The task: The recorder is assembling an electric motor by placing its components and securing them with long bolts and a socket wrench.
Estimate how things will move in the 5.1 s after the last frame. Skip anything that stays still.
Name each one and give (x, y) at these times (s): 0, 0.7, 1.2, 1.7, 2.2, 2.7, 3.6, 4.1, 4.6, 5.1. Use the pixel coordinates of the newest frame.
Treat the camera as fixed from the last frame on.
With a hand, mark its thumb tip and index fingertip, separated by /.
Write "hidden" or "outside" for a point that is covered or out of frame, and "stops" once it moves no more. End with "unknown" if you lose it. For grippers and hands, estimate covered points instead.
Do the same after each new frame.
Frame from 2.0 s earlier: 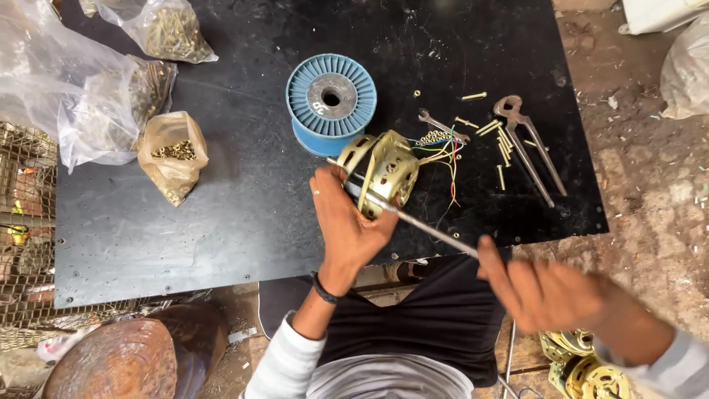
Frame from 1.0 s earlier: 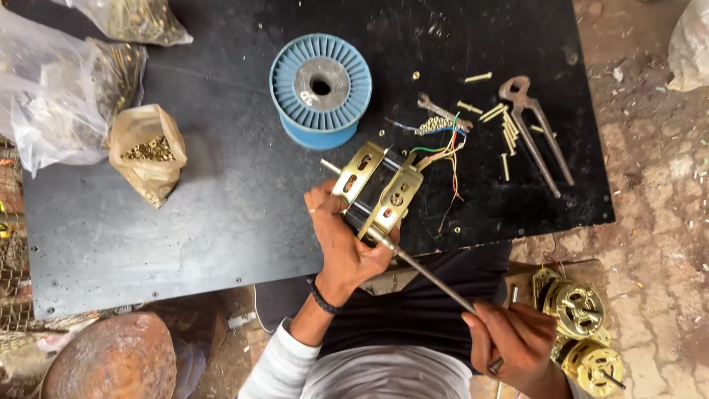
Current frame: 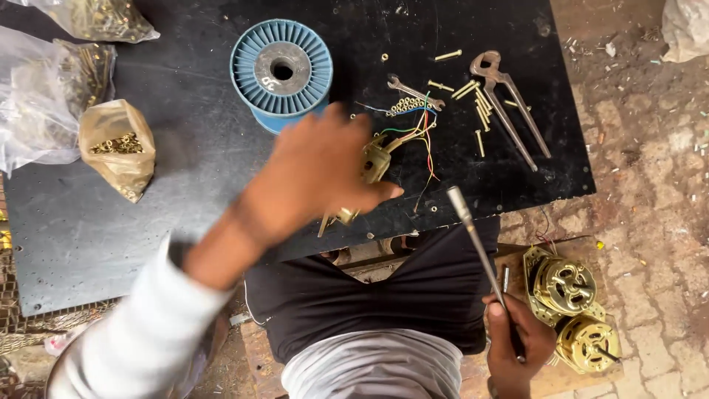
brass-coloured electric motor with wires: (363, 177) (353, 171) (362, 187) (364, 192) (358, 166) (364, 172) (367, 184) (343, 148) (350, 153) (360, 166)
T-handle socket wrench: (483, 257) (477, 246) (443, 246) (449, 252) (441, 238) (440, 233) (438, 232) (431, 206) (429, 188) (433, 228)
left hand: (395, 181)/(362, 131) (367, 196)/(327, 135) (378, 213)/(351, 160) (381, 214)/(357, 157) (374, 189)/(357, 129) (382, 193)/(359, 137) (391, 211)/(367, 151) (366, 164)/(333, 108) (363, 171)/(348, 121) (371, 201)/(360, 130)
right hand: (491, 303)/(490, 297) (485, 288)/(478, 277) (468, 281)/(470, 259) (508, 265)/(507, 251) (463, 310)/(488, 272) (491, 254)/(502, 242) (480, 271)/(463, 268) (487, 276)/(472, 260) (463, 254)/(477, 216) (466, 266)/(474, 257)

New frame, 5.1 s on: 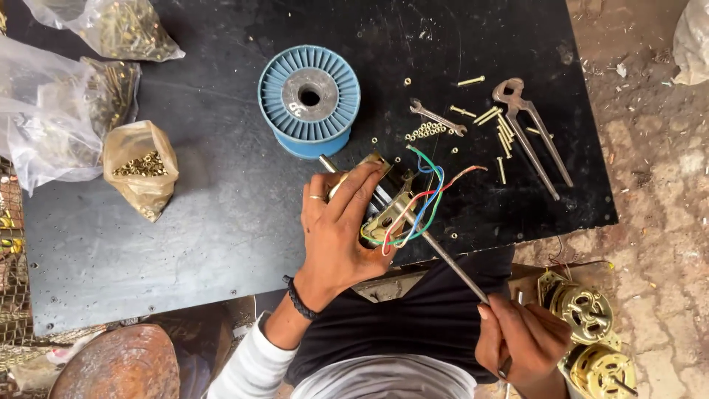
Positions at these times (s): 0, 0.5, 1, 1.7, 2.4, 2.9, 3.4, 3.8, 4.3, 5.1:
brass-coloured electric motor with wires: (380, 203) (381, 206) (356, 208) (354, 218) (368, 208) (377, 217) (378, 205) stops
T-handle socket wrench: (449, 260) (450, 267) (465, 284) (471, 289) (450, 273) (443, 281) (457, 275) (447, 266) (452, 265) (462, 271)
left hand: (390, 237)/(381, 168) (397, 236)/(382, 175) (453, 304)/(463, 280) (380, 216)/(373, 165) (393, 241)/(335, 195) (405, 242)/(355, 214) (405, 235)/(355, 204) (401, 233)/(354, 200) stops
right hand: (484, 302)/(490, 291) (482, 304)/(482, 295) (473, 300)/(473, 285) (495, 341)/(490, 325) (491, 315)/(492, 296) (485, 316)/(487, 295) (534, 300)/(488, 274) (526, 300)/(515, 288) (535, 307)/(528, 289) (544, 332)/(543, 311)

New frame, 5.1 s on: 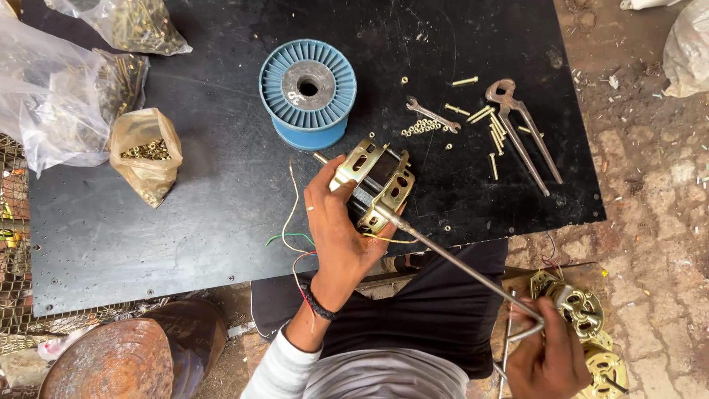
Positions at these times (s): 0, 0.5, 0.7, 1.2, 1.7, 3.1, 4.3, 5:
brass-coloured electric motor with wires: (373, 185) (376, 190) (373, 185) (375, 182) (371, 167) (382, 186) (367, 160) (373, 168)
T-handle socket wrench: (456, 262) (449, 268) (448, 261) (444, 261) (456, 242) (442, 265) (430, 215) (431, 247)
left hand: (398, 214)/(353, 181) (397, 211)/(353, 180) (396, 213)/(351, 179) (397, 209)/(357, 177) (394, 194)/(349, 155) (402, 221)/(363, 180) (386, 180)/(341, 138) (397, 198)/(355, 161)
right hand: (535, 320)/(535, 300) (532, 305)/(498, 305) (529, 300)/(525, 280) (529, 318)/(517, 303) (542, 293)/(534, 276) (484, 298)/(476, 299) (474, 265)/(495, 240) (476, 289)/(485, 276)

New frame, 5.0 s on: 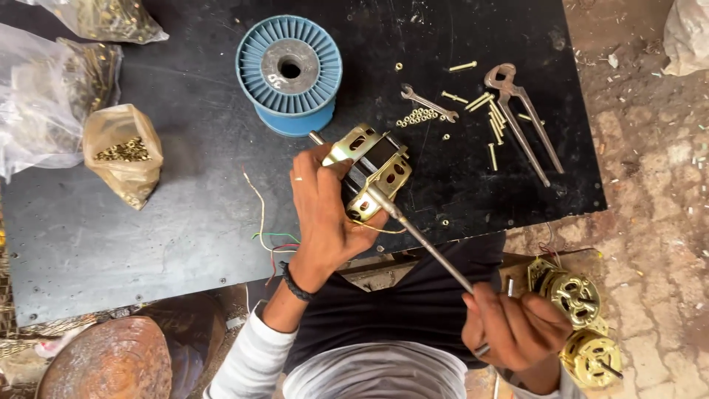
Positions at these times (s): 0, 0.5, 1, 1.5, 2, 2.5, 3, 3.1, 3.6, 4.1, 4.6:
brass-coloured electric motor with wires: (368, 172) (349, 188) (363, 200) (364, 198) (371, 198) (371, 189) stops
T-handle socket wrench: (430, 248) (478, 262) (443, 246) (427, 250) (477, 253) (392, 236) (454, 217) (451, 217) (448, 215) (446, 225) (438, 232)
left hand: (394, 202)/(349, 165) (358, 218)/(363, 209) (383, 285)/(377, 220) (377, 196)/(395, 193) (398, 220)/(372, 163) (385, 246)/(320, 136) (391, 204)/(398, 186) (392, 201)/(410, 173) (411, 211)/(379, 182) (393, 193)/(398, 184) (396, 198)/(416, 174)
right hand: (477, 291)/(485, 277) (512, 318)/(515, 298) (463, 300)/(453, 265) (461, 279)/(421, 254) (489, 311)/(466, 261) (442, 296)/(445, 246) (449, 266)/(456, 226) (448, 264)/(455, 226) (443, 260)/(449, 224) (454, 259)/(446, 226) (450, 279)/(434, 237)

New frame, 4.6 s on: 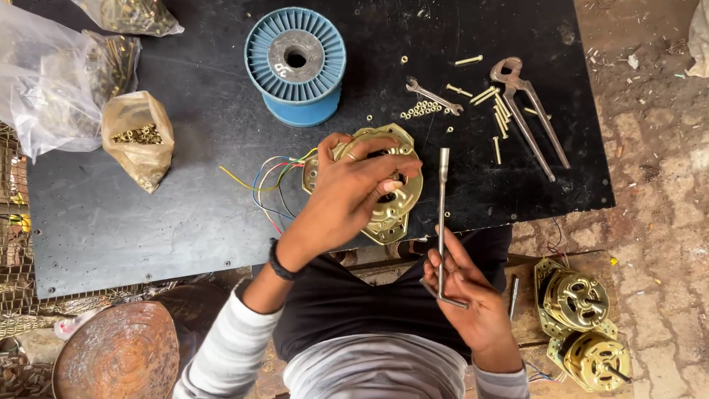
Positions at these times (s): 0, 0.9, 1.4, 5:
T-handle socket wrench: (442, 227) (420, 217) (441, 171) (446, 191)
long steel rod tool: (513, 301) (513, 301) hidden (102, 378)
left hand: (394, 187)/(414, 163) (372, 228)/(335, 118) (394, 179)/(422, 157) (62, 388)/(64, 384)
right hand: (452, 273)/(438, 232) (438, 289)/(447, 239) (463, 210)/(459, 182) (528, 398)/(527, 374)

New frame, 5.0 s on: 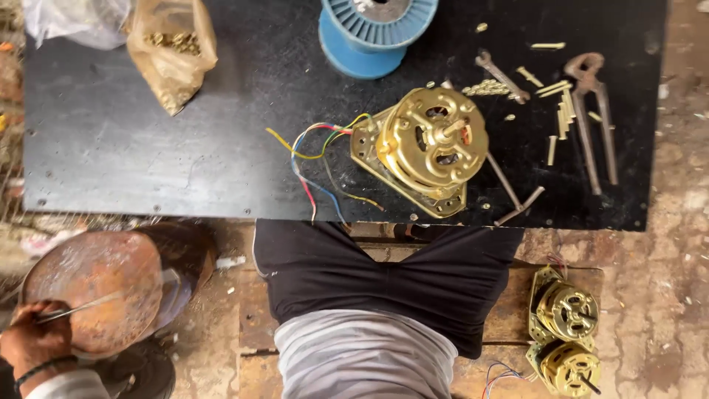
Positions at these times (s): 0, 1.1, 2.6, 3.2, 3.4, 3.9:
brass-coloured electric motor with wires: (429, 144) (429, 144) (430, 156) (458, 160) (441, 156) (436, 158)
T-handle socket wrench: (501, 177) (501, 177) (501, 177) (511, 157) (547, 141) (463, 210)
long steel rod tool: (75, 308) (112, 303) (154, 294) stops
left hand: (22, 311)/(25, 307) (118, 316)/(69, 350) (104, 256)/(82, 255) (514, 159)/(540, 141) (467, 169)/(504, 172) (448, 216)/(446, 83)
right hand: (509, 384)/(512, 362) (459, 277)/(456, 269) (423, 160)/(451, 137) (522, 173)/(531, 163) (550, 191)/(555, 183) (498, 274)/(502, 240)

